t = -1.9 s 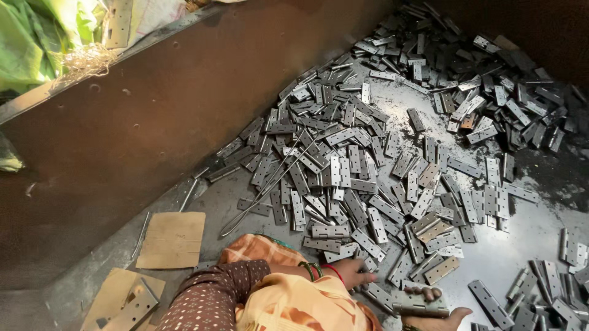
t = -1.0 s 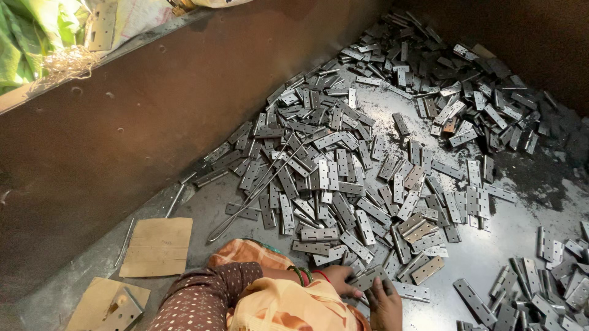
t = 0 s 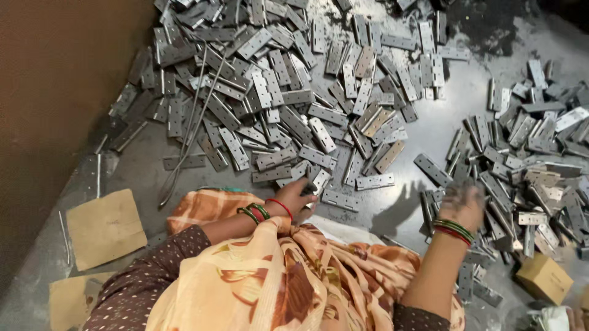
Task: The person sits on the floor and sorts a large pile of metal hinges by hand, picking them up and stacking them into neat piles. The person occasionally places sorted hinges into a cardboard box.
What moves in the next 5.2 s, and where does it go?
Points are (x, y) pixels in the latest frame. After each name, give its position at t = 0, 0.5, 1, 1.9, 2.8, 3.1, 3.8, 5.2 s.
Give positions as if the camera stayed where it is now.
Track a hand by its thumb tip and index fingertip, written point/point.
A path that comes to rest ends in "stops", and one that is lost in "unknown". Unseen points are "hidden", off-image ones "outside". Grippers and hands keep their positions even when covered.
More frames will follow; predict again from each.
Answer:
stack of steel hinges: hidden hidden (351, 188) (354, 189) (342, 183) (355, 178) (350, 178) (333, 174)
left hand: (316, 199)/(312, 189) (317, 190)/(313, 160) (317, 176)/(322, 150) (323, 178)/(321, 164) (330, 175)/(329, 162) (281, 178)/(280, 147) (299, 181)/(294, 150) (318, 174)/(332, 158)
right hand: (476, 189)/(476, 182) (346, 192)/(341, 181) (346, 191)/(354, 183) (352, 183)/(357, 177) (352, 178)/(349, 172) (367, 174)/(357, 170) (353, 172)/(353, 167) (338, 185)/(343, 164)

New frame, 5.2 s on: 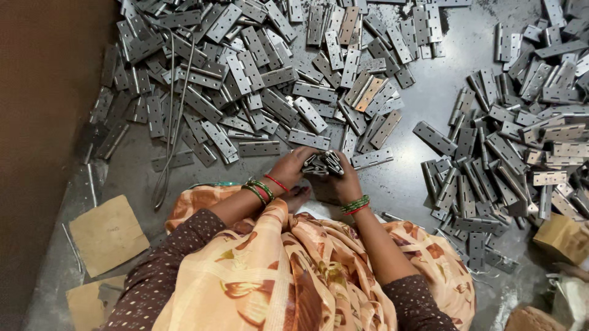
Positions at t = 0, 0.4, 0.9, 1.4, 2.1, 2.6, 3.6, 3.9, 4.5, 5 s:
stack of steel hinges: (323, 165) (349, 154) (425, 149) hidden hidden hidden hidden hidden hidden hidden
stack of steel hinges: hidden hidden hidden hidden hidden hidden (322, 133) (300, 119) (303, 137) (300, 147)
left hand: (306, 167)/(319, 150) (352, 165)/(357, 140) (310, 165)/(320, 142) (292, 159)/(294, 138) (289, 156)/(288, 155) (277, 67)/(283, 40) (240, 132)/(232, 121) (256, 139)/(235, 125) (287, 143)/(280, 136) (283, 146)/(284, 141)
right hand: (331, 175)/(334, 152) (360, 162)/(339, 156) (454, 155)/(435, 135) (534, 179)/(509, 157) (341, 157)/(347, 131) (300, 140)/(308, 107) (319, 135)/(321, 131) (300, 129)/(308, 121) (307, 143)/(311, 134) (303, 152)/(307, 138)

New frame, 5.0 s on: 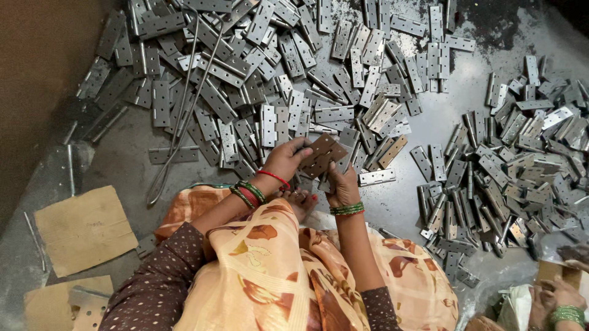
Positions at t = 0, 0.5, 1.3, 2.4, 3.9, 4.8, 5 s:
stack of steel hinges: (327, 156) (328, 164) (329, 143) (324, 142) (337, 170) stops
left hand: (310, 152)/(309, 147) (308, 151)/(310, 155) (208, 140)/(200, 135) (265, 138)/(277, 138) (281, 164)/(289, 162) (286, 157)/(299, 149) (310, 168)/(319, 143)
right hand: (332, 162)/(333, 148) (329, 170)/(333, 156) (318, 149)/(320, 145) (314, 147)/(316, 144) (330, 178)/(329, 171) (327, 178)/(327, 169) (326, 177)/(328, 165)

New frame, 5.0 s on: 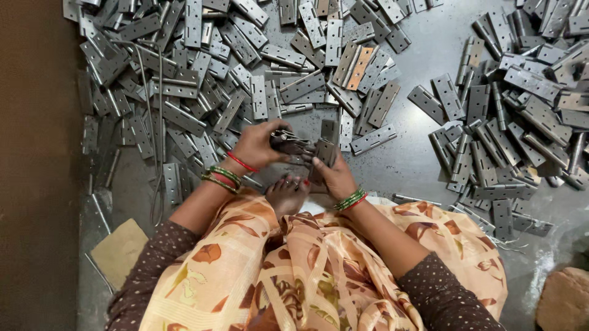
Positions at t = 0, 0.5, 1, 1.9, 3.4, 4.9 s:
stack of steel hinges: (324, 149) (295, 138) (338, 142) hidden hidden hidden
left hand: (288, 160)/(288, 130) (297, 151)/(288, 124) (342, 138)/(348, 104) (268, 155)/(264, 133) (235, 156)/(235, 151) (227, 171)/(217, 141)
right hand: (315, 161)/(319, 145) (306, 157)/(314, 133) (336, 142)/(331, 130) (499, 102)/(471, 89) (270, 107)/(278, 90) (255, 152)/(261, 137)

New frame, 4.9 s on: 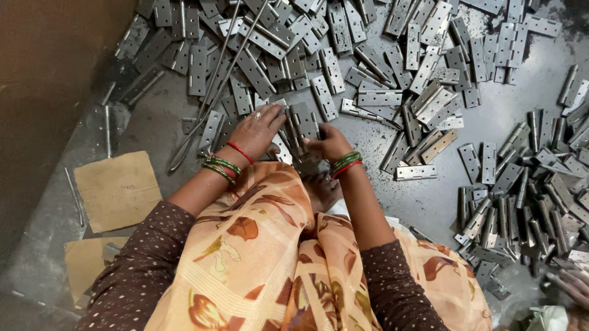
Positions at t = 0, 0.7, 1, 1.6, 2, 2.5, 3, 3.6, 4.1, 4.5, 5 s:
stack of steel hinges: (303, 126) (287, 121) (287, 120) (291, 119) (290, 119) (296, 125) (313, 128) (322, 117) (401, 146) (547, 200) hidden
left hand: (274, 147)/(283, 114) (267, 143)/(243, 122) (270, 138)/(251, 128) (281, 139)/(257, 128) (272, 131)/(264, 129) (279, 137)/(272, 126) (294, 138)/(295, 115) (316, 115)/(323, 94) (395, 160)/(411, 135) (355, 147)/(366, 132) (336, 183)/(343, 169)
right hand: (305, 140)/(312, 128) (291, 140)/(308, 124) (284, 143)/(308, 130) (283, 139)/(300, 126) (284, 137)/(301, 127) (292, 144)/(296, 133) (300, 147)/(321, 118) (323, 135)/(342, 111) (409, 152)/(390, 132) (584, 220)/(554, 192) (566, 188)/(542, 182)

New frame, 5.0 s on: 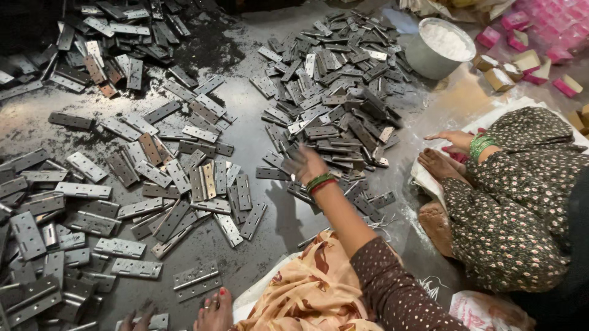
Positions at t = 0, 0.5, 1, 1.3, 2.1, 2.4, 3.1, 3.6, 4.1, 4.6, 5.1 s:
steel hinge: (197, 281) (197, 281) (197, 281) (205, 300) (198, 273) (209, 265) (230, 264) (222, 269) (235, 264) (221, 298) (251, 266)
steel hinge: (145, 323) (145, 323) outside outside hidden hidden hidden outside outside (208, 306) hidden
left hand: (234, 301)/(227, 285) outside outside outside outside/(154, 325) (228, 318)/(218, 303) (243, 316)/(234, 307) (239, 325)/(232, 313) outside (207, 315)/(200, 306) outside
right hand: (302, 144)/(301, 147) (232, 265)/(225, 242) (234, 266)/(225, 245) (218, 297)/(205, 279) (207, 280)/(203, 278) (223, 267)/(216, 256) (236, 269)/(229, 248) (236, 261)/(223, 252) (232, 267)/(232, 258) (227, 276)/(214, 289) (245, 258)/(240, 260)

